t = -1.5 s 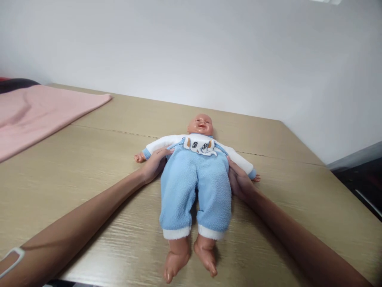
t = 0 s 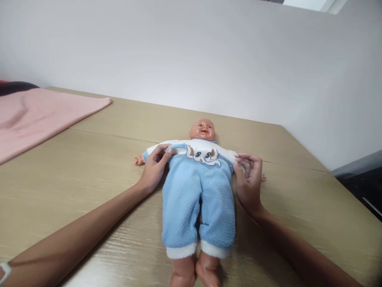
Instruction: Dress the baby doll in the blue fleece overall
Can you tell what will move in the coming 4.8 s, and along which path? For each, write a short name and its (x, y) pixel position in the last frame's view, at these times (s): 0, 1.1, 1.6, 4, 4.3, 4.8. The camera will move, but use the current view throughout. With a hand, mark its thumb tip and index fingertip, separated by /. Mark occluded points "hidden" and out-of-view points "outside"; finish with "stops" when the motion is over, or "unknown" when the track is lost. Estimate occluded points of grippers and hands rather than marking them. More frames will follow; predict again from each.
blue fleece overall: (199, 194) (195, 198) (193, 198) (194, 199) (194, 198) (194, 201)
left hand: (173, 148)/(175, 148) (167, 153)/(169, 152) (153, 151)/(155, 149) (182, 131)/(180, 134) (177, 147)/(176, 145) (175, 153)/(167, 151)
right hand: (234, 160)/(240, 154) (180, 135)/(168, 126) (179, 140)/(171, 138) (194, 139)/(197, 142) (193, 139)/(196, 142) (198, 149)/(204, 152)

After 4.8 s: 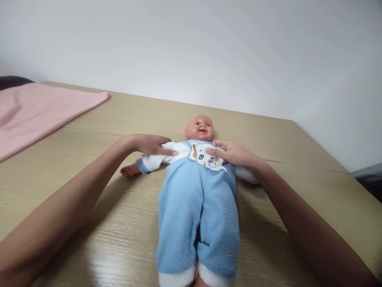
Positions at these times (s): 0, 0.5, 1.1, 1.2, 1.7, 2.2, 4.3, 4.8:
left hand: (178, 154)/(169, 152) (173, 147)/(166, 138) (240, 159)/(233, 158) (247, 163)/(241, 160) (250, 176)/(247, 171) (244, 155)/(235, 154) (222, 144)/(224, 142) (219, 141)/(224, 141)
right hand: (204, 151)/(210, 154) (238, 162)/(236, 154) (261, 172)/(272, 159) (256, 165)/(270, 156) (234, 172)/(238, 166) (239, 173)/(234, 165) unknown

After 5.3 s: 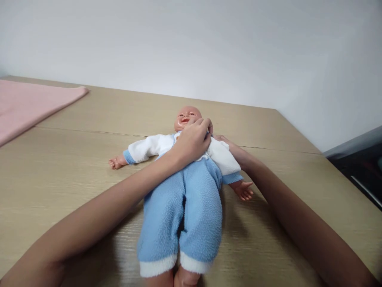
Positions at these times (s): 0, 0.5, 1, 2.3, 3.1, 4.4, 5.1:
left hand: (207, 132)/(211, 133) (202, 135)/(208, 135) (207, 136)/(209, 137) (212, 133)/(210, 132) (175, 134)/(169, 140) (169, 133)/(161, 140) (231, 169)/(232, 147)
right hand: (208, 133)/(205, 141) (237, 174)/(221, 148) (248, 170)/(249, 160) (252, 150)/(243, 144) (205, 141)/(210, 145) (237, 179)/(229, 149) (247, 168)/(251, 150)

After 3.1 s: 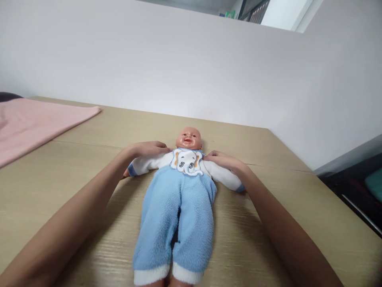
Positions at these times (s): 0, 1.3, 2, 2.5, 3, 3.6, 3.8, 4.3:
baby doll in white top: (183, 177) (183, 178) (183, 182) (179, 175) (177, 172) (175, 171) (176, 171) (178, 174)
blue fleece overall: (178, 207) (179, 207) (176, 211) (170, 213) (164, 213) (162, 214) (162, 213) (166, 216)
left hand: (173, 150)/(168, 155) (168, 148)/(160, 154) (222, 182)/(222, 162) (202, 141)/(196, 142) (191, 134)/(192, 135) (183, 130)/(187, 131) (187, 132)/(190, 134) (192, 133)/(186, 134)
right hand: (200, 156)/(205, 160) (228, 192)/(222, 164) (233, 181)/(237, 166) (211, 156)/(209, 153) (198, 143)/(195, 146) (192, 145)/(196, 149) (194, 145)/(196, 147) (212, 161)/(205, 169)

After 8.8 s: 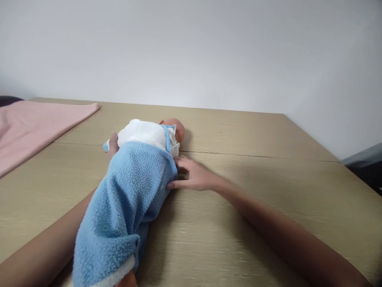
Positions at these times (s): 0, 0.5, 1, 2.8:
baby doll in white top: (143, 163) hidden hidden (176, 168)
blue fleece overall: (125, 203) (131, 201) (135, 203) (169, 220)
right hand: (166, 184)/(168, 173) (175, 166)/(183, 159) (171, 150)/(175, 146) (193, 139)/(195, 138)

